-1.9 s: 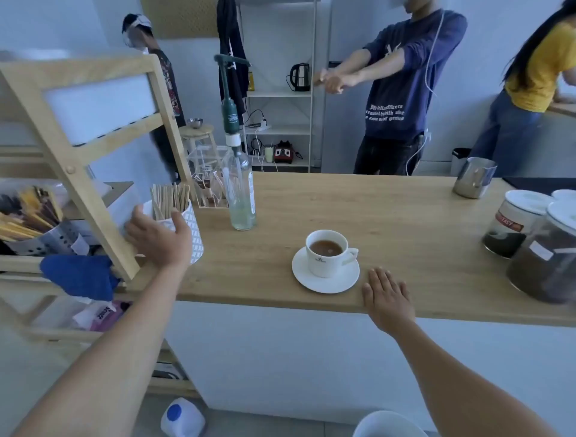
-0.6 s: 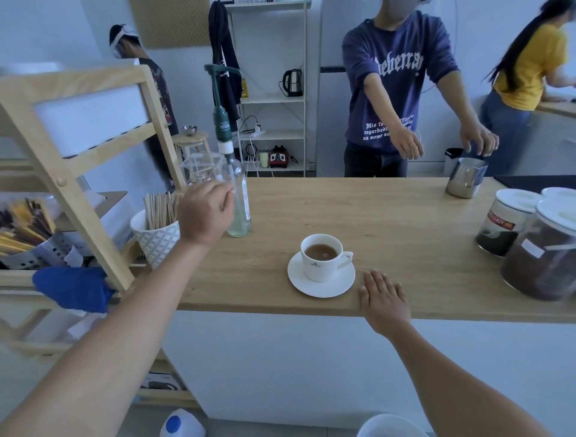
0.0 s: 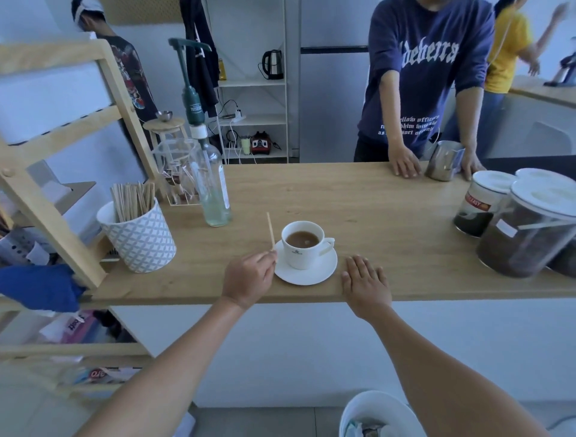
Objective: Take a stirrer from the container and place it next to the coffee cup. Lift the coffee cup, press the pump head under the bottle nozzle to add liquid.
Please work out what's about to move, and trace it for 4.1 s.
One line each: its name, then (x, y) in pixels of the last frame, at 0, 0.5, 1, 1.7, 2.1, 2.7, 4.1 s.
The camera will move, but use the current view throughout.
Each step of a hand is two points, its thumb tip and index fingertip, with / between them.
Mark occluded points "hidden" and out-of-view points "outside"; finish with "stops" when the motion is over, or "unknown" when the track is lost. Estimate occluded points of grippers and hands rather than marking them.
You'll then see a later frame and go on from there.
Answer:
white coffee cup: (303, 245) (303, 245) (303, 245) (303, 245) (281, 230) (252, 221) (249, 189)
white saucer: (304, 264) (304, 264) (304, 264) (303, 263) (283, 248) (256, 238) (257, 238)
wooden stirrer: (271, 232) (284, 261) (285, 262) (285, 266) (265, 252) (239, 242) (239, 238)
left hand: (269, 258)/(274, 259) (284, 282)/(289, 284) (283, 267)/(279, 254) (292, 236)/(282, 252) (269, 220)/(261, 237) (241, 211)/(234, 226) (217, 162)/(235, 179)
right hand: (347, 271)/(352, 256) (348, 272)/(352, 256) (348, 248)/(353, 248) (323, 239)/(330, 255) (301, 225)/(307, 240) (271, 217)/(277, 230) (271, 178)/(265, 191)

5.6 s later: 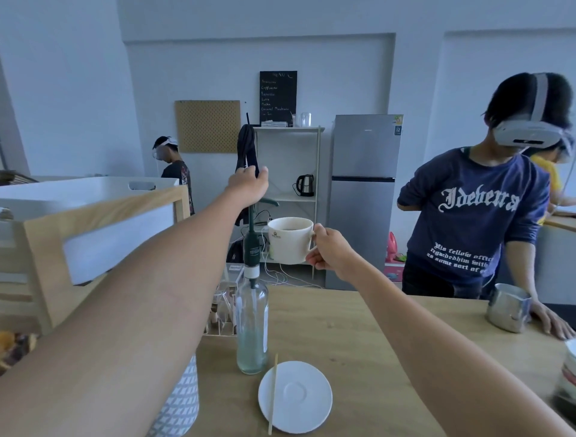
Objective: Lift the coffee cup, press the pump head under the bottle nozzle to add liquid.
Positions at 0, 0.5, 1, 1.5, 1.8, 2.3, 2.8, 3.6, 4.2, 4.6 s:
white coffee cup: (291, 240) (281, 232) (278, 231) (279, 245) (280, 245) (280, 238) (290, 237) (295, 273) (294, 354) (296, 372)
green bottle pump head: (258, 200) (256, 202) (259, 209) (261, 223) (260, 214) (257, 200) (257, 200) (257, 200) (257, 200) hidden
left hand: (263, 169)/(251, 168) (268, 184)/(265, 179) (267, 191)/(269, 189) (266, 204)/(271, 201) (270, 195)/(267, 197) (288, 178)/(269, 178) (247, 176)/(248, 215) (253, 238)/(278, 282) (260, 320)/(281, 361) (267, 331)/(282, 368)
right hand: (318, 225)/(309, 237) (309, 217)/(298, 229) (305, 217)/(295, 229) (307, 232)/(296, 244) (307, 232)/(297, 246) (308, 225)/(297, 238) (319, 223)/(308, 234) (326, 260)/(317, 277) (323, 351)/(320, 364) (323, 366)/(320, 383)

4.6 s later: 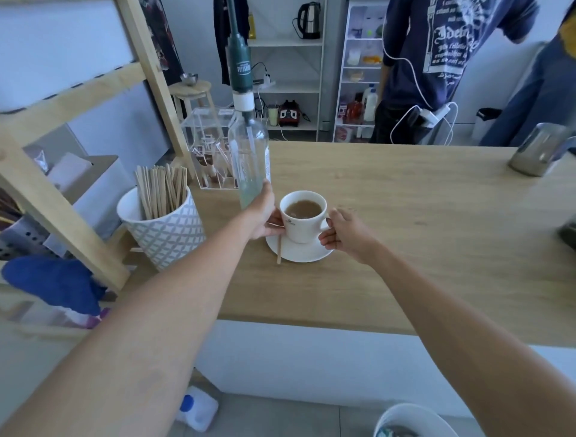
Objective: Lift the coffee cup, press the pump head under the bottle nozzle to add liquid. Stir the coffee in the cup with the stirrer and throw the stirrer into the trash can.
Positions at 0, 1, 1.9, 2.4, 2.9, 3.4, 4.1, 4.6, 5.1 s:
wooden stirrer: (280, 243) (283, 237) (321, 201) (320, 192) (307, 188) (306, 198) (345, 180) (349, 208) (369, 203)
left hand: (270, 179)/(288, 215) (259, 240)/(251, 225) (260, 241)/(250, 224) (259, 241)/(250, 225) (260, 241)/(250, 225) (261, 241)/(250, 224) (260, 241)/(250, 225) (260, 241)/(250, 227) (262, 222)/(253, 202)
right hand: (332, 210)/(328, 224) (284, 257)/(270, 248) (336, 156)/(330, 160) (331, 148)/(327, 157) (319, 146)/(314, 156) (311, 148)/(307, 160) (380, 151)/(368, 156) (394, 216)/(373, 216) (431, 231)/(398, 227)

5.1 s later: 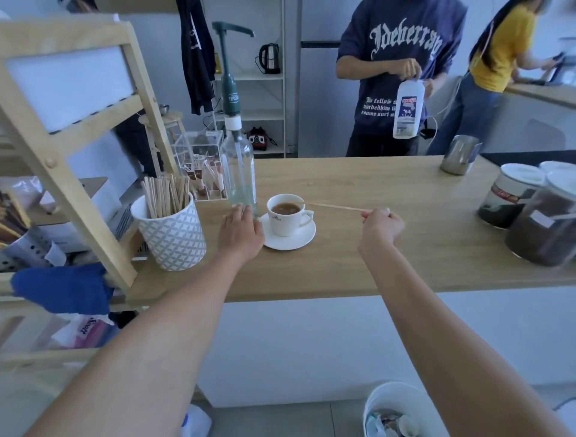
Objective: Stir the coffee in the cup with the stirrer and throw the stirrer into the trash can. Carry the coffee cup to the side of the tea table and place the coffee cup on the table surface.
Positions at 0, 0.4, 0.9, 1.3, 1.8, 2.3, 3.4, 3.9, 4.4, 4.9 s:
white coffee cup: (286, 214) (286, 214) (286, 214) (286, 214) (286, 214) (286, 214) (286, 214) (288, 215) (311, 218) (414, 245)
white saucer: (287, 232) (287, 232) (287, 232) (287, 232) (287, 232) (287, 232) (287, 232) (287, 233) (308, 237) (406, 266)
wooden stirrer: (339, 207) (429, 248) (522, 369) (499, 427) (393, 422) (393, 422) (393, 422) (393, 422) (393, 422) hidden
left hand: (256, 218)/(246, 204) (328, 259)/(316, 239) (381, 305)/(364, 279) (380, 308)/(363, 281) (380, 309)/(363, 282) (346, 287)/(333, 262) (267, 189)/(262, 218) (276, 198)/(269, 219) (301, 201)/(290, 223) (401, 224)/(383, 248)
right hand: (386, 211)/(363, 212) (500, 265)/(469, 260) outside (538, 407)/(522, 418) (525, 408)/(513, 429) (422, 312)/(427, 285) (315, 201)/(318, 219) (305, 213)/(313, 225) (329, 220)/(330, 232) (436, 251)/(434, 266)

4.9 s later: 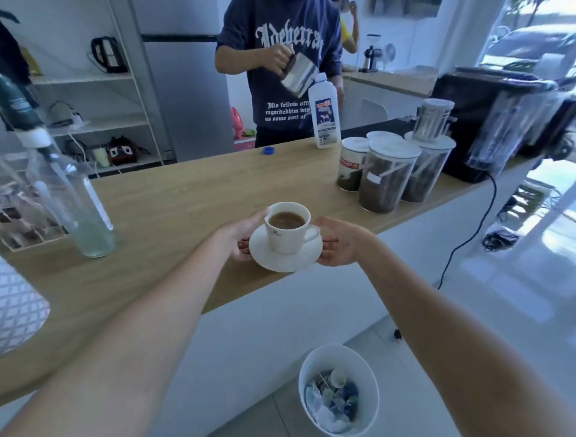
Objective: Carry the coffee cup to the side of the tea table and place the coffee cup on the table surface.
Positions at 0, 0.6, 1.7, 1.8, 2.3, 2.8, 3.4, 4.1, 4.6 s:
white coffee cup: (287, 227) outside hidden hidden hidden hidden hidden hidden hidden
white saucer: (286, 249) (555, 331) hidden hidden hidden hidden hidden hidden hidden
left hand: (272, 211)/(262, 238) (559, 278)/(515, 305) unknown
right hand: (305, 227)/(308, 240) outside unknown

